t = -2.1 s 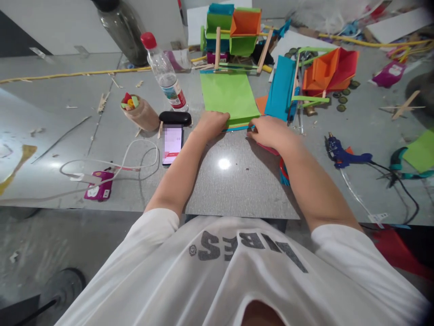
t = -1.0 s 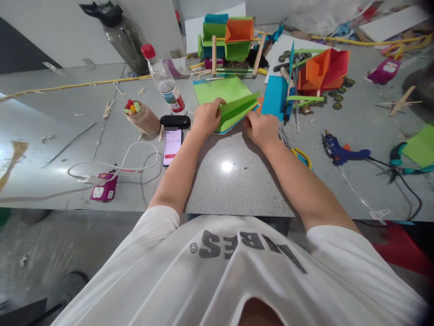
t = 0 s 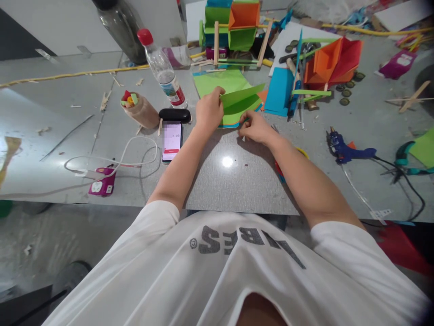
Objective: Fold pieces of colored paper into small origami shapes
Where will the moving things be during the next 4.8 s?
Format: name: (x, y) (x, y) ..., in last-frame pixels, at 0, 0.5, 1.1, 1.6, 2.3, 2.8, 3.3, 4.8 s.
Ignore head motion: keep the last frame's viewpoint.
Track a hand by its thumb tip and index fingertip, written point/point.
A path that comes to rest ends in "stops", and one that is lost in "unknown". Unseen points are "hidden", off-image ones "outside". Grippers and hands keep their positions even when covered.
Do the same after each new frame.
stack of colored paper sheets: (228, 98) (227, 97) (230, 97) (232, 102) (232, 99) (230, 99) (230, 100) (230, 87)
left hand: (216, 101)/(224, 92) (213, 97)/(219, 89) (233, 122)/(241, 107) (226, 110)/(235, 93) (237, 124)/(236, 119) (223, 113)/(233, 110) (229, 116)/(234, 117) (221, 100)/(222, 103)
right hand: (237, 137)/(236, 125) (243, 118)/(241, 119) (239, 120)/(243, 112) (240, 116)/(247, 117) (247, 99)/(248, 115) (243, 105)/(246, 115) (243, 108)/(254, 101) unknown

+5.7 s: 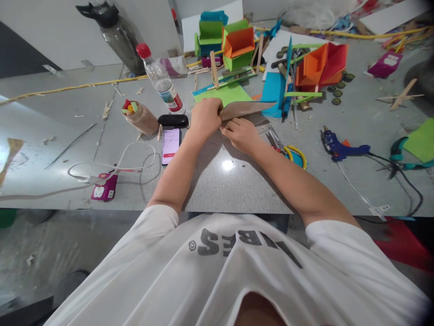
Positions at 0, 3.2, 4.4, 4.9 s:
stack of colored paper sheets: (231, 103) (222, 130) stops
right hand: (225, 129)/(220, 134) (222, 140)/(220, 136) (229, 140)/(225, 128) (224, 146)/(218, 122)

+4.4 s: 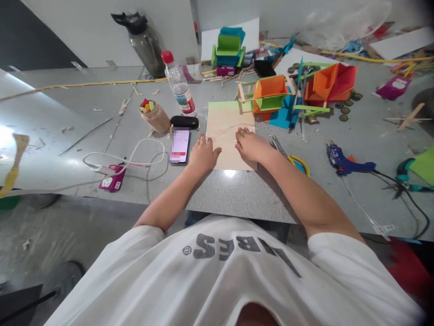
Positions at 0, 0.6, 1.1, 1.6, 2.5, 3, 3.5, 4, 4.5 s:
stack of colored paper sheets: (231, 136) (230, 136) (240, 94) (232, 147) (231, 151) (231, 127) (234, 134) (230, 129) (228, 134)
left hand: (218, 149)/(212, 141) (214, 132)/(209, 131) unknown
right hand: (236, 145)/(233, 133) (230, 151)/(227, 128) (246, 110)/(225, 106) (238, 134)/(237, 126) (241, 130)/(241, 119) (247, 129)/(246, 118) (250, 131)/(249, 122) (245, 131)/(244, 121) (239, 125)/(243, 120)

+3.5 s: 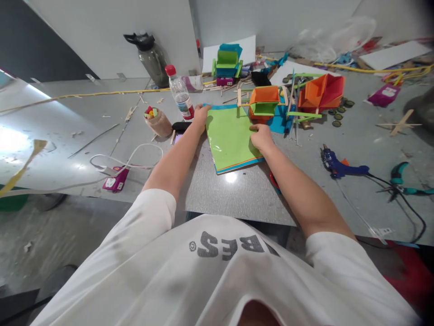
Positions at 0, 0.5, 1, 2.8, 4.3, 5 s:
stack of colored paper sheets: (232, 139) (228, 135) (226, 139) (226, 137) (228, 130) (226, 129)
green, orange and blue paper Ferris wheel on wooden stand: (262, 102) (262, 102) (262, 102) (235, 81) (231, 75) (231, 75)
left hand: (212, 109)/(210, 106) (230, 146)/(230, 135) (240, 106)/(243, 100) (221, 76)/(218, 79) (226, 161)/(227, 146) (212, 151)/(223, 144)
right hand: (247, 136)/(246, 128) (242, 136)/(242, 126) (236, 130)/(241, 126) (235, 133)/(239, 129) (278, 88)/(275, 85) (255, 158)/(253, 158)

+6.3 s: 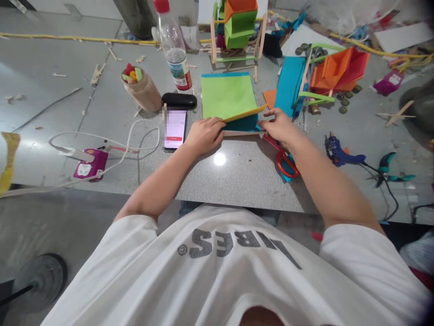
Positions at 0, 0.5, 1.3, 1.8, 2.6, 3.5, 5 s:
right hand: (254, 123)/(262, 116) (246, 128)/(256, 127) (263, 101)/(251, 117) (238, 133)/(240, 124) (223, 128)/(226, 123) (232, 123)/(234, 122) (226, 131)/(232, 123)

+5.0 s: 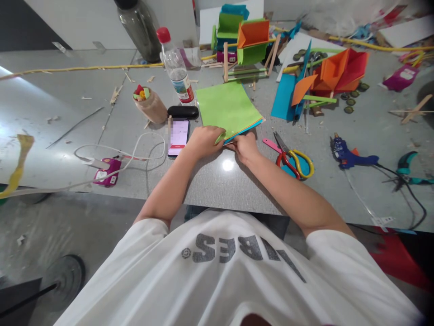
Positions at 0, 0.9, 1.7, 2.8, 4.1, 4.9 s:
left hand: (221, 140)/(223, 135) (216, 133)/(221, 136) (221, 141)/(220, 133) (222, 140)/(222, 132) (221, 135)/(223, 138) (225, 140)/(225, 133)
right hand: (226, 138)/(231, 130) (225, 135)/(228, 130) (262, 131)/(259, 131) (258, 131)/(248, 125) (255, 124)/(251, 118) (249, 130)/(247, 126)

